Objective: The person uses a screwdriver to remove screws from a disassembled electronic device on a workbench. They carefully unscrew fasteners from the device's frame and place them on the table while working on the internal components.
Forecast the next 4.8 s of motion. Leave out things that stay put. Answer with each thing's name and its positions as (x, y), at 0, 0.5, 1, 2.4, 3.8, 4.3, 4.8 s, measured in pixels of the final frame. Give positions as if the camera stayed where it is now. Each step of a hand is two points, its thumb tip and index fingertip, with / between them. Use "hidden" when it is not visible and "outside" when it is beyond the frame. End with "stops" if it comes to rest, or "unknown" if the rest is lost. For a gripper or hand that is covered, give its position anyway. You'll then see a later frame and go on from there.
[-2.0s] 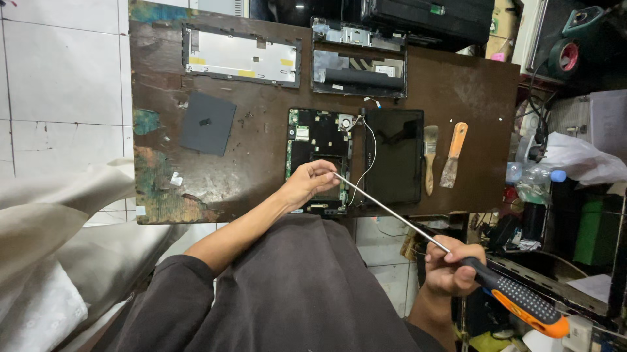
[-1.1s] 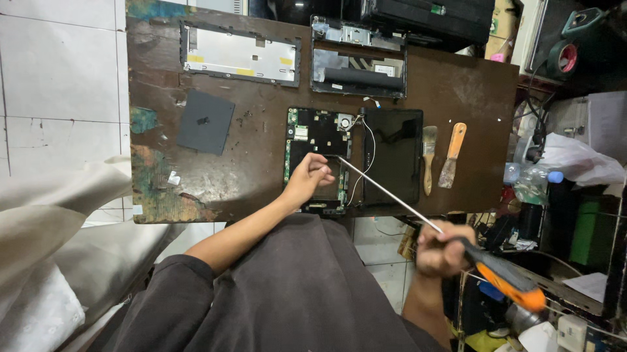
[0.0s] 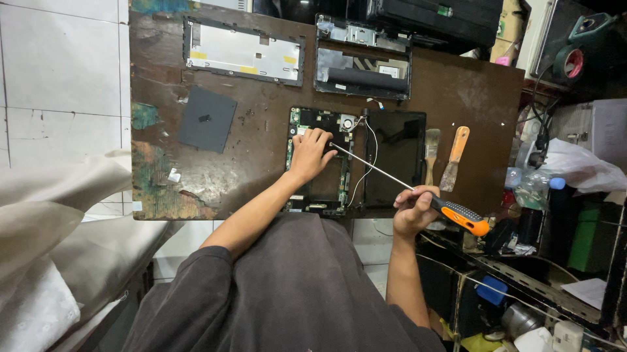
long screwdriver with orange and black handle: (416, 192) (413, 190) (391, 150) (399, 146) (397, 148) (401, 145) (405, 147)
left hand: (334, 154)/(331, 138) (334, 153)/(330, 138) (336, 140)/(347, 128) (396, 155)/(407, 132) (402, 163)/(402, 137) (401, 165)/(408, 129) (398, 154)/(406, 137)
right hand: (430, 193)/(415, 194) (424, 191)/(410, 193) (386, 142)/(384, 149) (413, 163)/(414, 147) (401, 152)/(431, 156) (417, 161)/(426, 143) (426, 165)/(429, 152)

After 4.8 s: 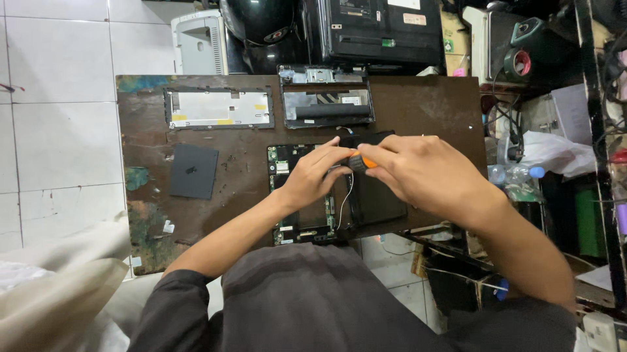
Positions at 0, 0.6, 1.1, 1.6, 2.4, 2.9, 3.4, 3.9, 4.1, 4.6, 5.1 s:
long screwdriver with orange and black handle: (355, 161) (352, 165) (359, 162) (356, 162) (361, 159) (359, 160) (370, 169) (495, 186) (467, 186) (416, 184) (400, 168)
left hand: (355, 169)/(357, 153) (355, 173)/(358, 152) (374, 169)/(371, 142) (371, 174)/(368, 153) (380, 171)/(372, 151) (376, 167)/(368, 157) (384, 192)/(389, 161) (298, 192)/(308, 176) (304, 192)/(309, 173) (287, 183)/(289, 167) (225, 178)/(217, 162)
right hand: (369, 173)/(372, 162) (359, 179)/(364, 165) (347, 163)/(384, 158) (358, 174)/(371, 156) (369, 171)/(377, 156) (358, 168)/(379, 161) (374, 184)/(378, 157) (574, 227)/(577, 223) (507, 242)/(495, 228) (398, 238)/(406, 215) (382, 235)/(398, 208)

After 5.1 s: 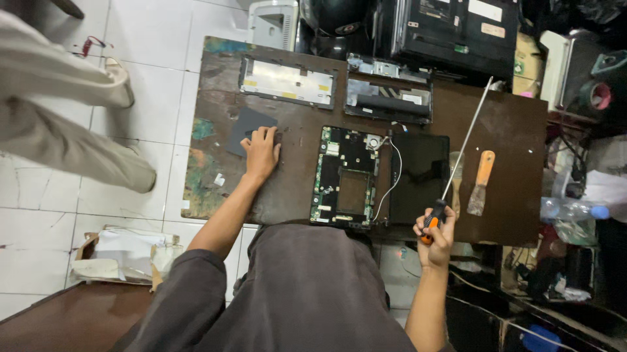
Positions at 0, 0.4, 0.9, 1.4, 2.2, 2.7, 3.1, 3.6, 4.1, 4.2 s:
long screwdriver with orange and black handle: (456, 168) (445, 171) (431, 181) (467, 190) (432, 208) (436, 204) (480, 224) (494, 237) (485, 231) (481, 230)
left hand: (278, 147)/(275, 130) (281, 143)/(274, 140) (301, 145)/(302, 143) (336, 186)/(331, 173) (271, 160)/(274, 146) (276, 156)/(276, 153) (324, 162)/(330, 163) (344, 161)/(346, 159) (348, 157)/(350, 156) (349, 158)/(352, 156)
right hand: (422, 231)/(444, 208) (412, 234)/(435, 212) (415, 245)/(434, 224) (498, 265)/(513, 255) (463, 256)/(473, 250) (464, 250)/(475, 243) (549, 276)/(558, 265) (605, 287)/(578, 262) (595, 284)/(568, 261) (587, 278)/(560, 259)

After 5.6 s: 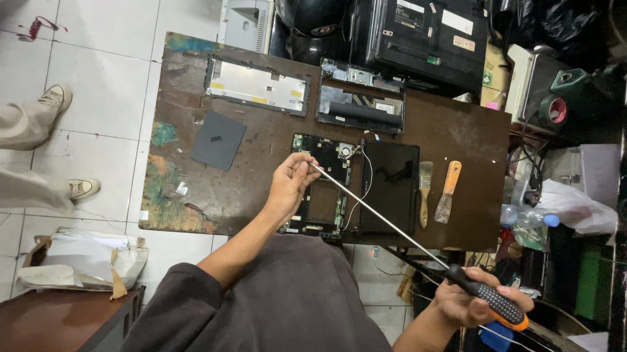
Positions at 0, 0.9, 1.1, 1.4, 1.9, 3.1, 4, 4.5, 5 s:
long screwdriver with orange and black handle: (423, 249) (403, 189) (397, 183) (389, 178) (385, 174) (382, 166) (361, 102) (367, 104) (376, 106)
left hand: (309, 164)/(311, 161) (315, 153)/(316, 136) (315, 154)/(316, 139) (315, 154)/(317, 140) (315, 154)/(318, 141) (316, 154)/(318, 143) (355, 136)/(350, 95) (364, 126)/(364, 105) (373, 122)/(377, 101)
right hand: (483, 298)/(504, 295) (427, 202)/(450, 200) (421, 194)/(442, 193) (413, 186)/(432, 186) (404, 181)/(424, 181) (394, 170)/(417, 166) (358, 77)/(397, 51) (377, 105)/(374, 79) (379, 116)/(398, 96)

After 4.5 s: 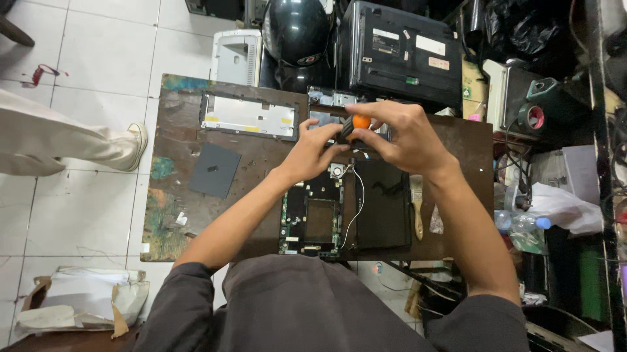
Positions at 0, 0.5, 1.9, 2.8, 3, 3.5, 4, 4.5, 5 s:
long screwdriver with orange and black handle: (347, 130) (355, 131) (353, 135) (355, 132) (354, 135) (355, 137) (352, 147) (357, 137) (359, 144)
left hand: (348, 148)/(346, 130) (355, 145)/(357, 125) (357, 145)/(355, 122) (368, 153)/(362, 119) (365, 149)/(366, 131) (368, 154)/(369, 127) (359, 156)/(361, 135) (361, 152)/(355, 132) (361, 163)/(366, 133)
right hand: (354, 132)/(348, 109) (358, 140)/(373, 121) (367, 141)/(361, 125) (355, 138)/(375, 126) (344, 133)/(375, 130) (359, 147)/(376, 136) (361, 157)/(357, 143) (346, 134)/(381, 132) (355, 146)/(370, 139)

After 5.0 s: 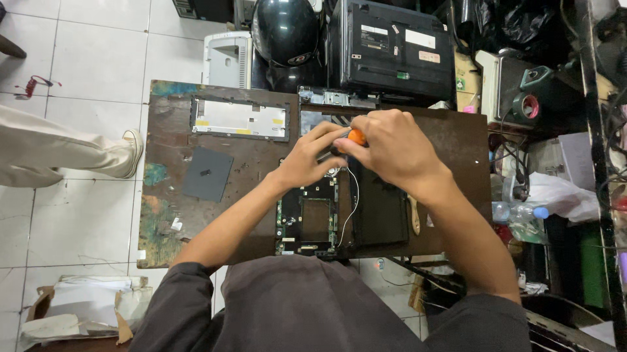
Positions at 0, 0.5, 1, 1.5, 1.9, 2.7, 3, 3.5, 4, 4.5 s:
long screwdriver with orange and black handle: (346, 142) (345, 138) (344, 138) (346, 138) (338, 142) (401, 161) (360, 186) (350, 219) (376, 210) (377, 211)
left hand: (349, 161)/(353, 130) (346, 147)/(348, 126) (353, 151)/(343, 128) (347, 151)/(345, 135) (339, 153)/(342, 132) (278, 163)/(280, 150) (267, 170)/(279, 163) (268, 204)/(274, 204) (262, 201)/(258, 196) (251, 184)/(250, 177)
right hand: (341, 145)/(357, 137) (357, 143)/(350, 130) (340, 126)/(369, 131) (339, 134)/(357, 125) (349, 151)/(346, 137) (491, 154)/(484, 154) (443, 201)/(431, 200) (398, 228)/(398, 221) (421, 218)/(413, 216) (424, 224)/(415, 223)

